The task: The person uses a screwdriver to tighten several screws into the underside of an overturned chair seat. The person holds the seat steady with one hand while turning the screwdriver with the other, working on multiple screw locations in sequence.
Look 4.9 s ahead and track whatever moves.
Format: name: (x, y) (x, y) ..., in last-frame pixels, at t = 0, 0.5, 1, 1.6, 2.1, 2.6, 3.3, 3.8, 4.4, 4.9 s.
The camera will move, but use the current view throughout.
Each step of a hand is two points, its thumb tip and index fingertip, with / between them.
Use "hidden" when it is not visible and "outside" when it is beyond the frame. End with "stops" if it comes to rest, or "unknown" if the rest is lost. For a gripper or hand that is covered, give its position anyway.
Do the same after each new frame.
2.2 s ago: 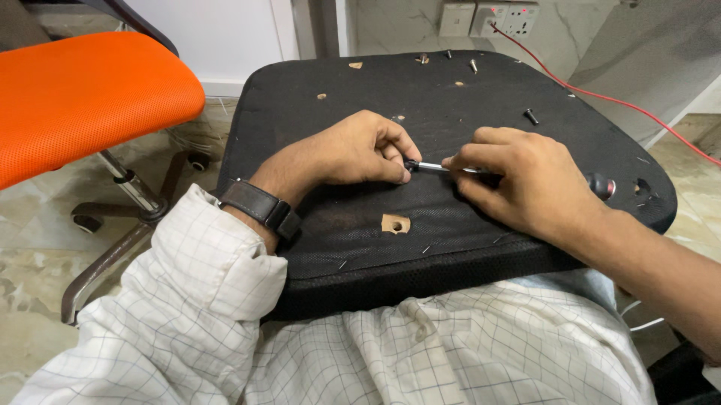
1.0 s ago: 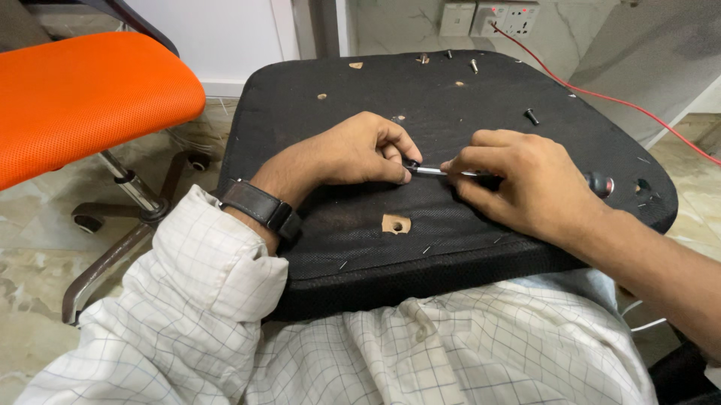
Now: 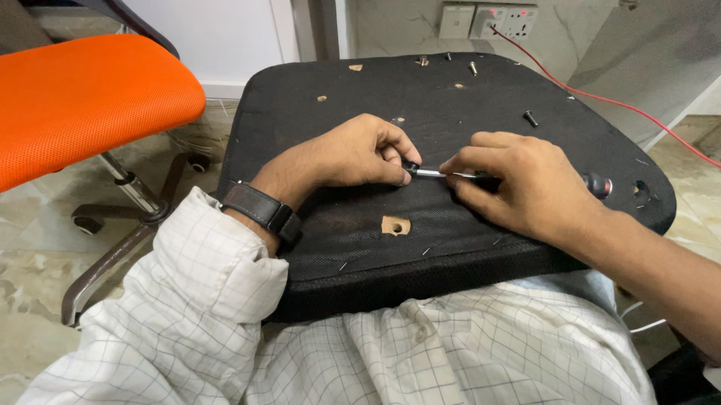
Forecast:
screwdriver with black and red handle: (464, 175) (468, 171) (471, 131) (586, 88) (560, 106) (569, 117) (587, 133) (590, 134) (591, 126) (562, 117)
short black screw: (410, 168) (409, 167) (435, 164) hidden hidden hidden hidden hidden hidden hidden
long silver screw: (472, 69) (472, 69) (472, 69) (472, 69) (472, 69) (479, 45) hidden hidden hidden (458, 148)
left hand: (406, 182)/(412, 166) (404, 182)/(410, 168) (431, 181)/(428, 165) (542, 117)/(537, 96) (484, 60)/(468, 17) (481, 53)/(464, 46) (479, 80)/(468, 73) (469, 78)/(466, 62) (473, 93)/(459, 95) (464, 167)/(457, 162)
right hand: (457, 189)/(449, 173) (457, 181)/(454, 168) (471, 141)/(480, 132) (568, 93)/(578, 73) (551, 109)/(555, 99) (557, 123)/(563, 114) (572, 133)/(578, 126) (578, 133)/(581, 127) (578, 128)/(578, 124) (542, 123)/(534, 97)

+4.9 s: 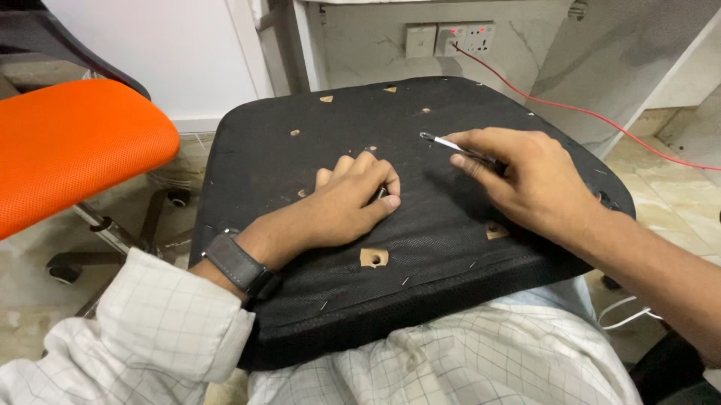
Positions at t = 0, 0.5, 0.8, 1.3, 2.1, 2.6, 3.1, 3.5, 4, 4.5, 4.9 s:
screwdriver with black and red handle: (473, 155) (416, 187) (415, 184) (441, 189) (432, 186) (438, 188) (410, 199) (404, 217) (405, 222) (415, 211) (415, 211)
long silver screw: (382, 192) (313, 199) (306, 201) (288, 210) (298, 205) (301, 207) (354, 229) stops
left hand: (397, 204)/(392, 199) (327, 206)/(326, 196) (327, 208)/(320, 186) (291, 225)/(299, 192) (306, 216)/(322, 191) (322, 218)/(313, 196) (365, 236)/(370, 211) (371, 246)/(377, 214) stops
right hand: (456, 162)/(448, 138) (395, 194)/(388, 177) (401, 192)/(397, 177) (434, 201)/(436, 186) (436, 198)/(432, 174) (438, 199)/(430, 165) (434, 216)/(408, 193) (417, 227)/(395, 215) (417, 232)/(394, 219) (418, 219)/(400, 204) (418, 220)/(400, 208)

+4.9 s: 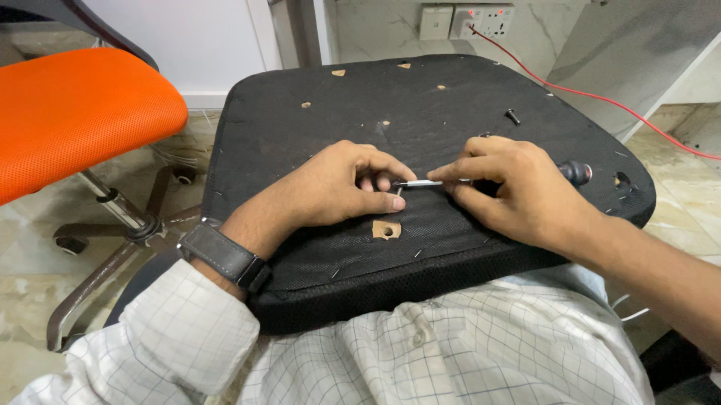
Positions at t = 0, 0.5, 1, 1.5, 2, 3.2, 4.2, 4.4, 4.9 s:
screwdriver with black and red handle: (451, 181) (455, 187) (455, 183) (456, 184) (458, 182) (455, 190) stops
left hand: (404, 211)/(414, 183) (403, 209)/(414, 183) (399, 204)/(409, 184) (380, 204)/(408, 183) (379, 195)/(408, 179) (400, 213)/(410, 183) stops
right hand: (453, 191)/(435, 178) (449, 199)/(432, 187) (450, 195)/(437, 182) (448, 195)/(439, 181) (447, 195)/(442, 180) (444, 205)/(431, 191) (445, 205)/(430, 191) (444, 203)/(432, 188) (447, 208)/(431, 194)

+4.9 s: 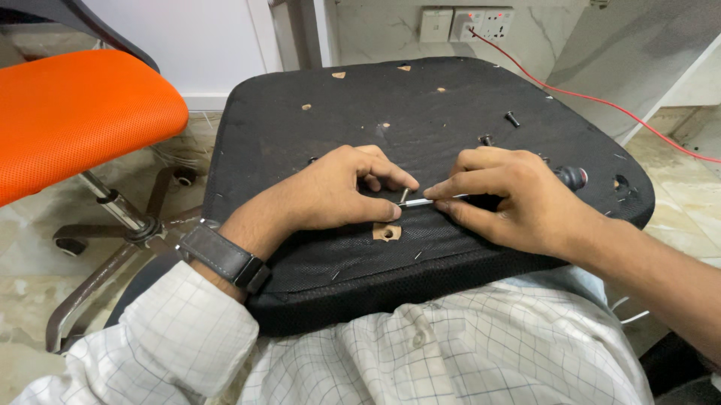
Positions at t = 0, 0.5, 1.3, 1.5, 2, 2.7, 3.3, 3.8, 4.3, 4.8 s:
screwdriver with black and red handle: (455, 197) (454, 195) (459, 191) (457, 193) (457, 194) (469, 180) (561, 117) (509, 152) (490, 171) (493, 179)
left hand: (398, 218)/(416, 189) (400, 218)/(416, 189) (400, 216)/(418, 187) (402, 216)/(418, 186) (400, 217)/(416, 187) (394, 206)/(409, 182) (523, 184)/(526, 158) (380, 190)/(391, 156) (361, 215)/(362, 176) (374, 201)/(381, 159)
right hand: (446, 210)/(430, 196) (448, 208)/(436, 196) (447, 204)/(445, 195) (449, 205)/(448, 197) (444, 208)/(447, 198) (467, 196)/(473, 184) (537, 116)/(564, 103) (491, 158)/(508, 144) (483, 182)/(497, 161) (484, 189)/(495, 166)

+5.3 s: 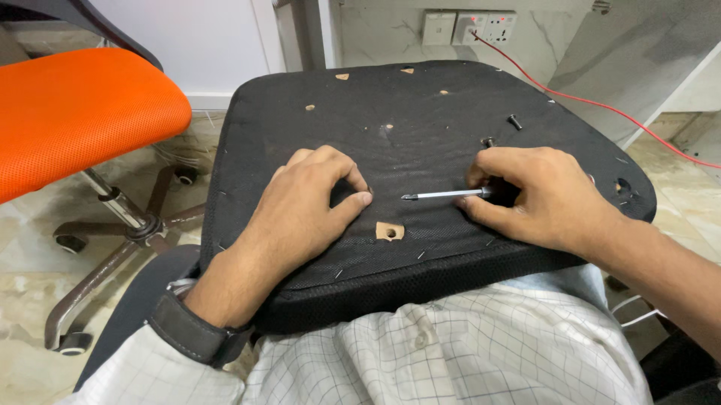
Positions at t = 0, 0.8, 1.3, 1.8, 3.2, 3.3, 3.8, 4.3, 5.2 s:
screwdriver with black and red handle: (482, 191) (482, 189) (483, 190) (479, 188) (471, 190) stops
dark metal screw: (370, 190) (374, 200) (365, 195) (384, 196) (405, 188) (408, 191) (412, 185) (409, 191) (411, 180)
left hand: (367, 197)/(358, 193) (362, 212)/(382, 195) (355, 205)/(370, 185) (362, 188)/(383, 186) (416, 208)/(414, 192) (414, 206)/(415, 186) (408, 205)/(424, 178) stops
right hand: (466, 205)/(479, 186) (467, 202)/(482, 188) (466, 203)/(481, 188) (464, 203)/(477, 188) (461, 199)/(463, 190) (459, 191)/(460, 182) (458, 199)/(455, 190) (460, 192)/(460, 183) (457, 196)/(465, 187)

